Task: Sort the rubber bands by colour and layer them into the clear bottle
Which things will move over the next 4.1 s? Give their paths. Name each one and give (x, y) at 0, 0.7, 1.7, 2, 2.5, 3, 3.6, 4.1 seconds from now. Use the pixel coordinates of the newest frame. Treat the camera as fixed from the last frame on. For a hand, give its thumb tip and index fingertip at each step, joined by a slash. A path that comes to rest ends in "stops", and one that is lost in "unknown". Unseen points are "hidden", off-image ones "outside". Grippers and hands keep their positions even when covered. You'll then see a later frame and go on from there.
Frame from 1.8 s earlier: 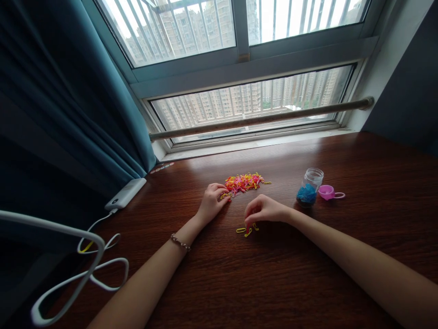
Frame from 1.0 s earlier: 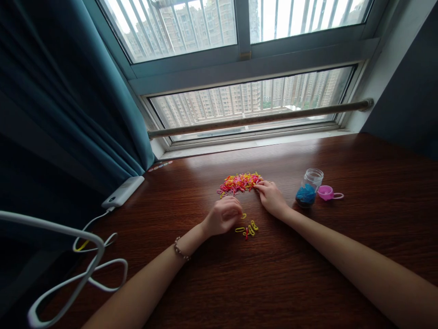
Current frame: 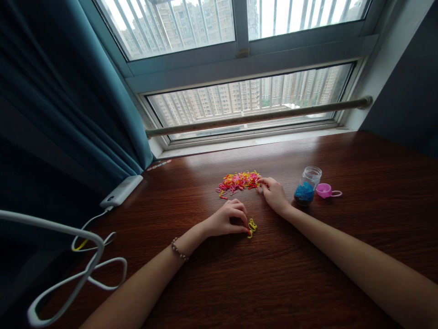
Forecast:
yellow rubber band: hidden hidden hidden hidden (254, 238) (273, 252) stops
yellow rubber band: (252, 228) (257, 235) stops
red rubber band: (248, 232) (248, 224) (250, 221) (247, 220) (249, 221) (247, 219) (223, 190) hidden
yellow rubber band: (259, 188) (261, 188) (261, 188) (261, 188) (262, 189) (261, 189) (247, 223) (248, 227)
left hand: (249, 233)/(248, 229) (247, 223)/(247, 220) (250, 223)/(251, 216) (250, 223)/(253, 218) (251, 224)/(254, 223) (248, 216)/(252, 223) (224, 188)/(223, 184) (221, 195)/(218, 196)
right hand: (263, 183)/(256, 183) (265, 182)/(258, 182) (263, 181)/(261, 180) (263, 181)/(261, 180) (265, 181)/(262, 180) (263, 188)/(260, 186) (248, 219)/(244, 217) (265, 181)/(262, 180)

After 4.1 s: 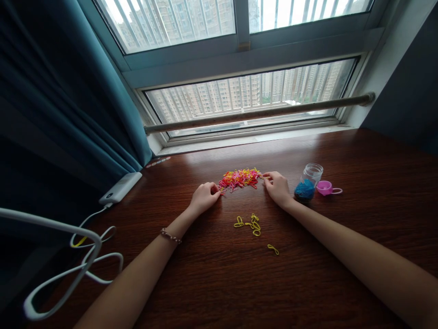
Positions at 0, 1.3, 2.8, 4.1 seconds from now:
yellow rubber band: (262, 177) (258, 252) stops
left hand: (220, 192)/(218, 193) (234, 201)/(240, 186) (224, 191)/(226, 186) (228, 194)/(231, 192)
right hand: (265, 178)/(262, 177) (243, 200)/(245, 206) (253, 191)/(248, 190) (259, 182)/(253, 177)

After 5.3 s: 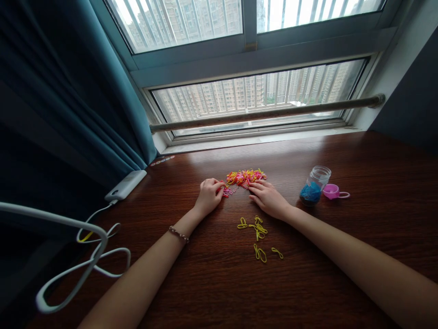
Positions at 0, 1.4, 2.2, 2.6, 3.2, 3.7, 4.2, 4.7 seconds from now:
left hand: (223, 189)/(226, 187) (223, 189)/(222, 191) (221, 186)/(222, 186) (241, 204)/(241, 204) (229, 190)/(231, 188) (226, 188)/(229, 187) (252, 223)/(258, 224) (224, 187)/(225, 188)
right hand: (251, 197)/(246, 188) (260, 186)/(257, 184) (253, 220)/(251, 220) (250, 194)/(245, 186) (247, 199)/(243, 187) (248, 199)/(243, 187) (256, 186)/(251, 186) (251, 193)/(255, 213)

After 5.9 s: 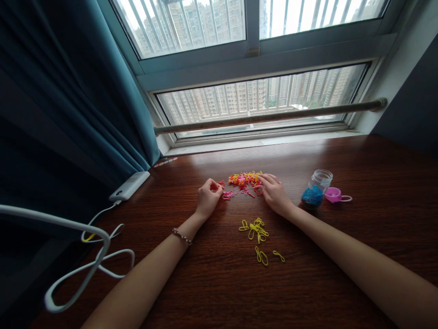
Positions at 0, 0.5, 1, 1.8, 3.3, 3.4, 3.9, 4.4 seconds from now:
yellow rubber band: hidden (263, 179) (263, 180) (263, 179) (249, 215) (248, 211) (245, 211) (249, 215)
left hand: (223, 187)/(218, 189) (224, 186)/(223, 184) (219, 182)/(219, 179) (223, 183)/(222, 183) (228, 190)/(233, 183) (230, 191)/(234, 184) (226, 188)/(229, 184) (224, 186)/(224, 183)
right hand: (261, 186)/(256, 178) (266, 181)/(263, 178) (266, 181)/(264, 179) (266, 181)/(264, 179) (256, 211)/(251, 211) (257, 208)/(251, 209) (253, 207)/(244, 207) (258, 192)/(251, 189)

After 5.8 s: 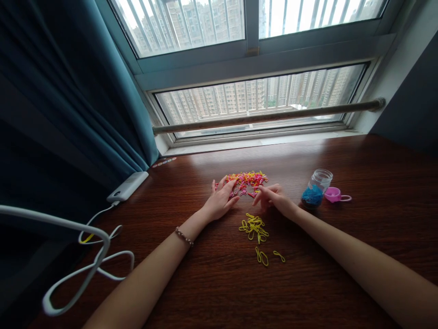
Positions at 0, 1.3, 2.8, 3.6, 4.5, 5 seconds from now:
left hand: (239, 197)/(238, 181) (227, 190)/(229, 189) (226, 187)/(228, 181) (224, 184)/(225, 178) (223, 183)/(226, 180) (224, 184)/(225, 183)
right hand: (260, 187)/(255, 204) (260, 185)/(256, 200) (250, 178)/(248, 184) (253, 183)/(246, 177) (258, 180)/(250, 174) (253, 185)/(250, 183)

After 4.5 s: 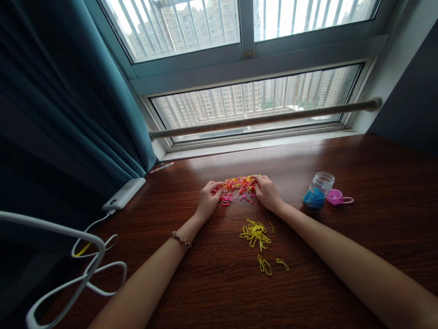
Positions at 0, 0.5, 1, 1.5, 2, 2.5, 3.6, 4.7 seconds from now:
left hand: (223, 188)/(226, 184) (223, 189)/(224, 188) (222, 188)/(224, 185) (236, 202)/(239, 201) (250, 227)/(256, 217) (219, 186)/(222, 183) (222, 188)/(222, 186) (233, 198)/(238, 193)
right hand: (258, 184)/(249, 178) (253, 189)/(250, 187) (253, 186)/(250, 184) (251, 190)/(250, 189) (254, 186)/(252, 188) (251, 189)/(250, 188) (247, 189)/(245, 186) (253, 187)/(244, 186)

